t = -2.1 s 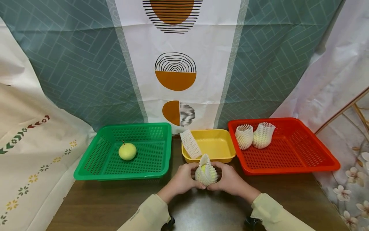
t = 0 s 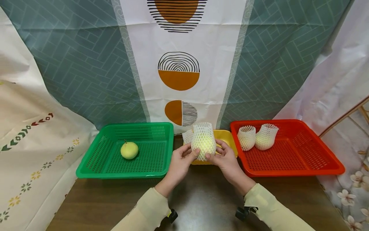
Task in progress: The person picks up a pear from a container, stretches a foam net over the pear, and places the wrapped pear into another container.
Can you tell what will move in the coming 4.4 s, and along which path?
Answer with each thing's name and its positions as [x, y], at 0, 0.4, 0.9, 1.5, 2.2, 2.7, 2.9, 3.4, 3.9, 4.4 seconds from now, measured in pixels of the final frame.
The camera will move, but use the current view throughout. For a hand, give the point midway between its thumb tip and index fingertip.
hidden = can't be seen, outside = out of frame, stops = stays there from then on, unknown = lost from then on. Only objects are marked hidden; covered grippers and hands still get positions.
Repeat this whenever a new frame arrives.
pear wrapped in white foam net: [203, 142] [202, 140] [201, 142] [209, 145] [247, 135] [262, 139] [261, 141] [257, 147] [249, 148] [250, 149]
left hand: [196, 146] [190, 142] [189, 142] [198, 144] [230, 149] [245, 159] stops
right hand: [207, 146] [206, 144] [205, 144] [206, 148] [245, 139] [262, 143] [263, 145] [257, 150] [248, 153] [248, 154]

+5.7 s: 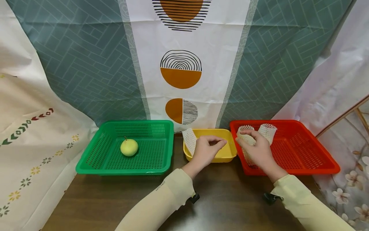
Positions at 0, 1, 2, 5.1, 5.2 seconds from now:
yellow-green pear: [129, 148] [129, 148] [129, 148] [137, 155] [138, 155]
left hand: [225, 142] [183, 148] [91, 131] [90, 151] [90, 151]
right hand: [237, 136] [203, 147] [165, 120] [130, 154] [132, 154]

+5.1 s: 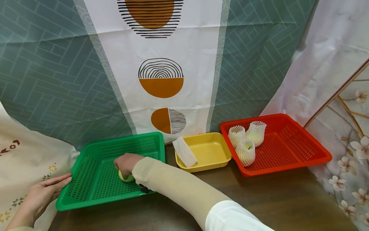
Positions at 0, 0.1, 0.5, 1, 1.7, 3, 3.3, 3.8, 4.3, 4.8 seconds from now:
yellow-green pear: [126, 175] [126, 175] [128, 175] [132, 179] [146, 153] [183, 150] [187, 154] [195, 160] [202, 175] [207, 186]
left hand: [70, 179] [70, 178] [70, 178] [69, 179] [70, 177] [161, 149] [177, 156] [190, 163] [198, 177] [203, 190]
right hand: [117, 175] [119, 174] [124, 175] [129, 180] [139, 153] [176, 151] [182, 155] [189, 163] [196, 177] [202, 190]

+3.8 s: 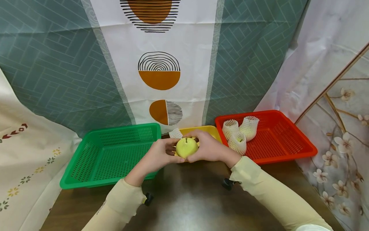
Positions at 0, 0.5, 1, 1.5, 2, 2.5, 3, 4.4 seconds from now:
yellow-green pear: [187, 148] [193, 162] [198, 173] [200, 174] stops
left hand: [183, 151] [190, 164] [195, 177] [196, 177] [196, 176] [183, 156] [179, 152] [178, 153]
right hand: [182, 151] [188, 164] [193, 177] [195, 177] [196, 174] [198, 171] [191, 147] [178, 144]

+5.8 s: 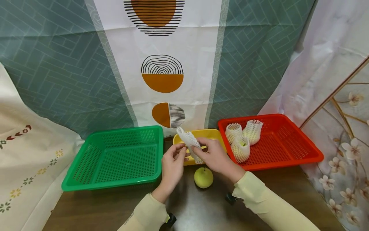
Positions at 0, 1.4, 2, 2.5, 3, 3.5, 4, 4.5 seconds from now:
white foam net sleeve: [191, 144] [188, 159] [198, 161] [199, 164] [200, 166] [194, 167] [201, 167] [205, 171]
left hand: [184, 146] [189, 148] [190, 149] [191, 150] [192, 152] [194, 155] [193, 162] [195, 166]
right hand: [188, 146] [191, 150] [193, 150] [194, 153] [196, 152] [201, 153] [204, 160] [209, 167]

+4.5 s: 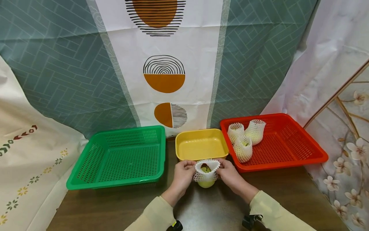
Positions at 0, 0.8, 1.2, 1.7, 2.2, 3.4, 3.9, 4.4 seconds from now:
left hand: [196, 166] [193, 170] [197, 171] [205, 176] [205, 180] [207, 179] [205, 182] [204, 182]
right hand: [211, 167] [214, 169] [210, 168] [205, 174] [205, 181] stops

